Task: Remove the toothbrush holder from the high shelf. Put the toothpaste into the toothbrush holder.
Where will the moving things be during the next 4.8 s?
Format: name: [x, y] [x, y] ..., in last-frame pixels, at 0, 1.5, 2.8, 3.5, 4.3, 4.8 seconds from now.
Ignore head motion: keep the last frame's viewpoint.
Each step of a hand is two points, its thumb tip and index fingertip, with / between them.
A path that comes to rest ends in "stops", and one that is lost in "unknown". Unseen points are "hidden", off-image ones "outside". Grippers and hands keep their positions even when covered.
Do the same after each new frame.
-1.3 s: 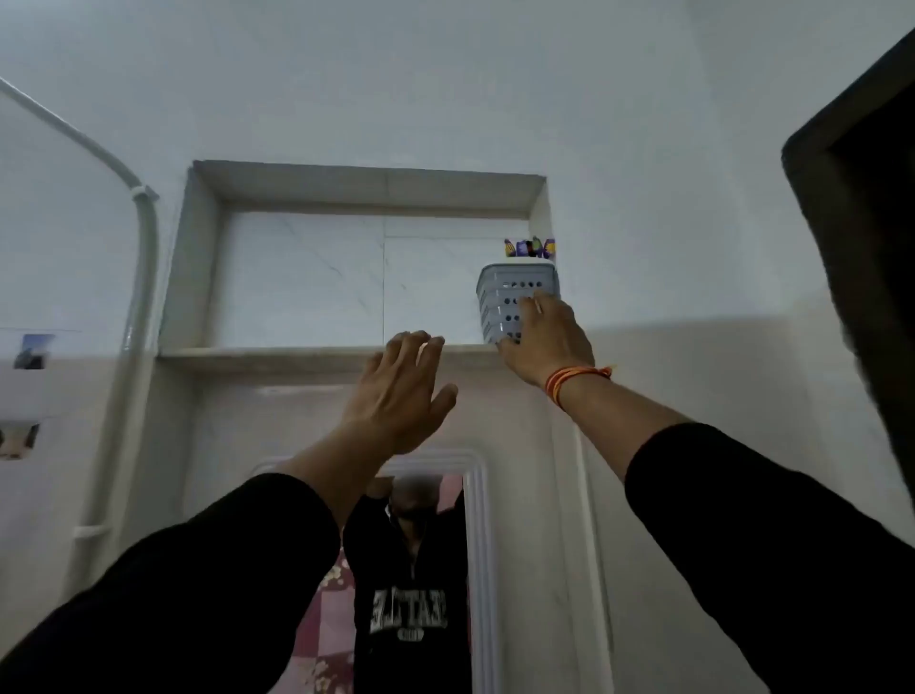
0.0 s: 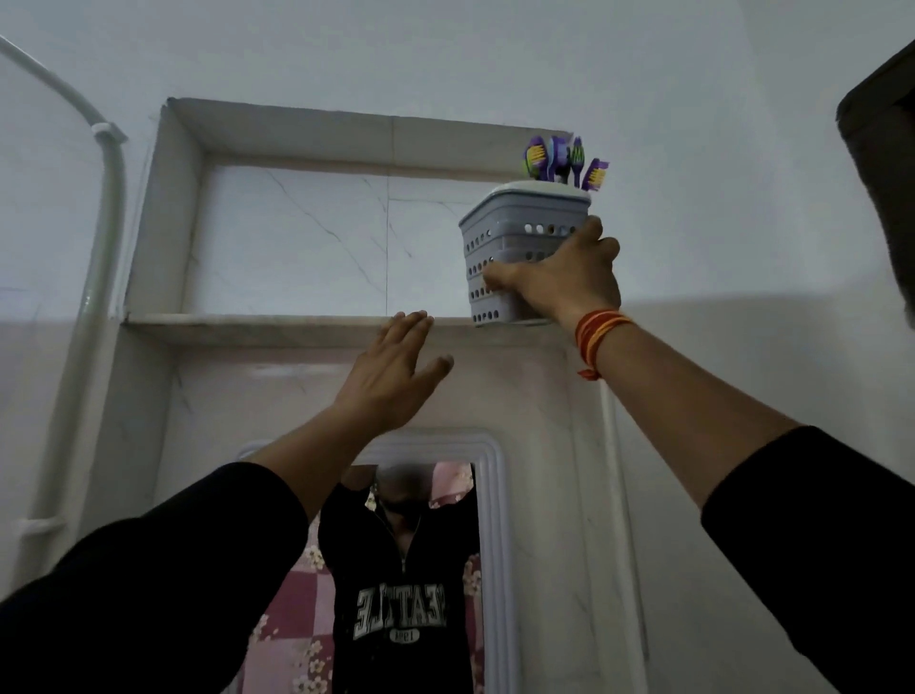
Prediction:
gray toothbrush holder with brushes: [523, 252] outside outside outside outside outside
left hand: [448, 352]/[427, 311] outside outside outside outside outside
right hand: [485, 270]/[579, 226] outside outside outside outside outside

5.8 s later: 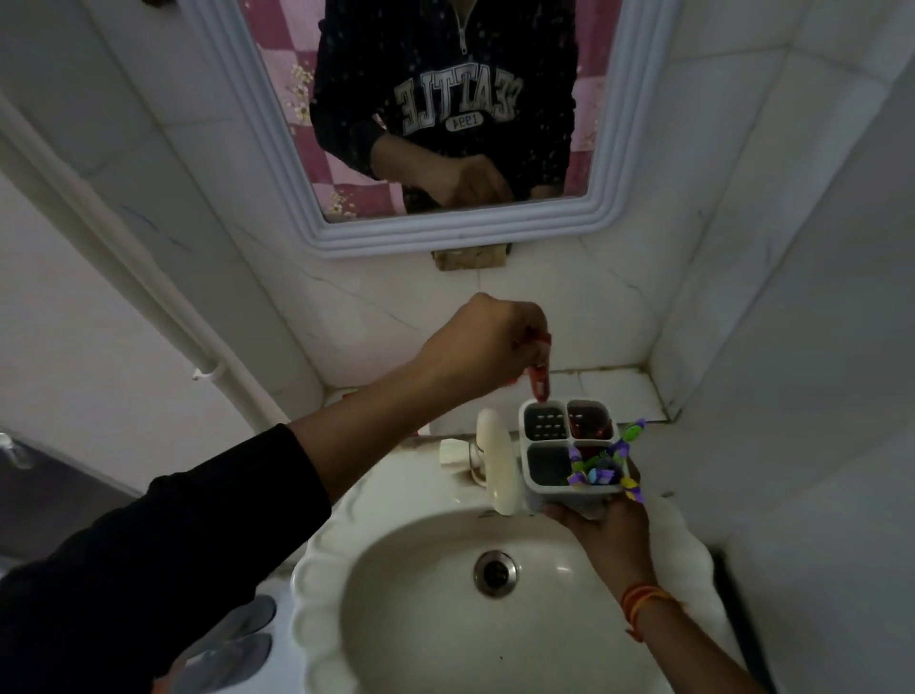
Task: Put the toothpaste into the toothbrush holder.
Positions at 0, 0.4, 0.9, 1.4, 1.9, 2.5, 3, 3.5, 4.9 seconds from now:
small flattened red toothpaste tube: [539, 369] [555, 468] [560, 480] [552, 479] [560, 484] [563, 479] [554, 468] stops
red toothpaste tube with white cap: hidden hidden hidden [410, 424] [538, 426] [555, 465] [544, 457] [553, 462] [543, 458]
slim red toothpaste tube: [480, 382] [480, 382] [480, 382] [480, 382] [480, 382] [480, 382] [493, 385] [538, 363] [533, 422]
wide red Closeup toothpaste tube: [379, 395] [379, 395] [379, 395] [379, 395] [379, 395] [379, 395] [379, 395] hidden [486, 370]
left hand: [541, 342]/[542, 333] [563, 430]/[567, 422] [420, 426]/[424, 410] [437, 405]/[430, 381] [536, 421]/[544, 393] [501, 377]/[498, 377] [470, 395]/[475, 381] [537, 358]/[537, 340] [494, 394]/[478, 363]

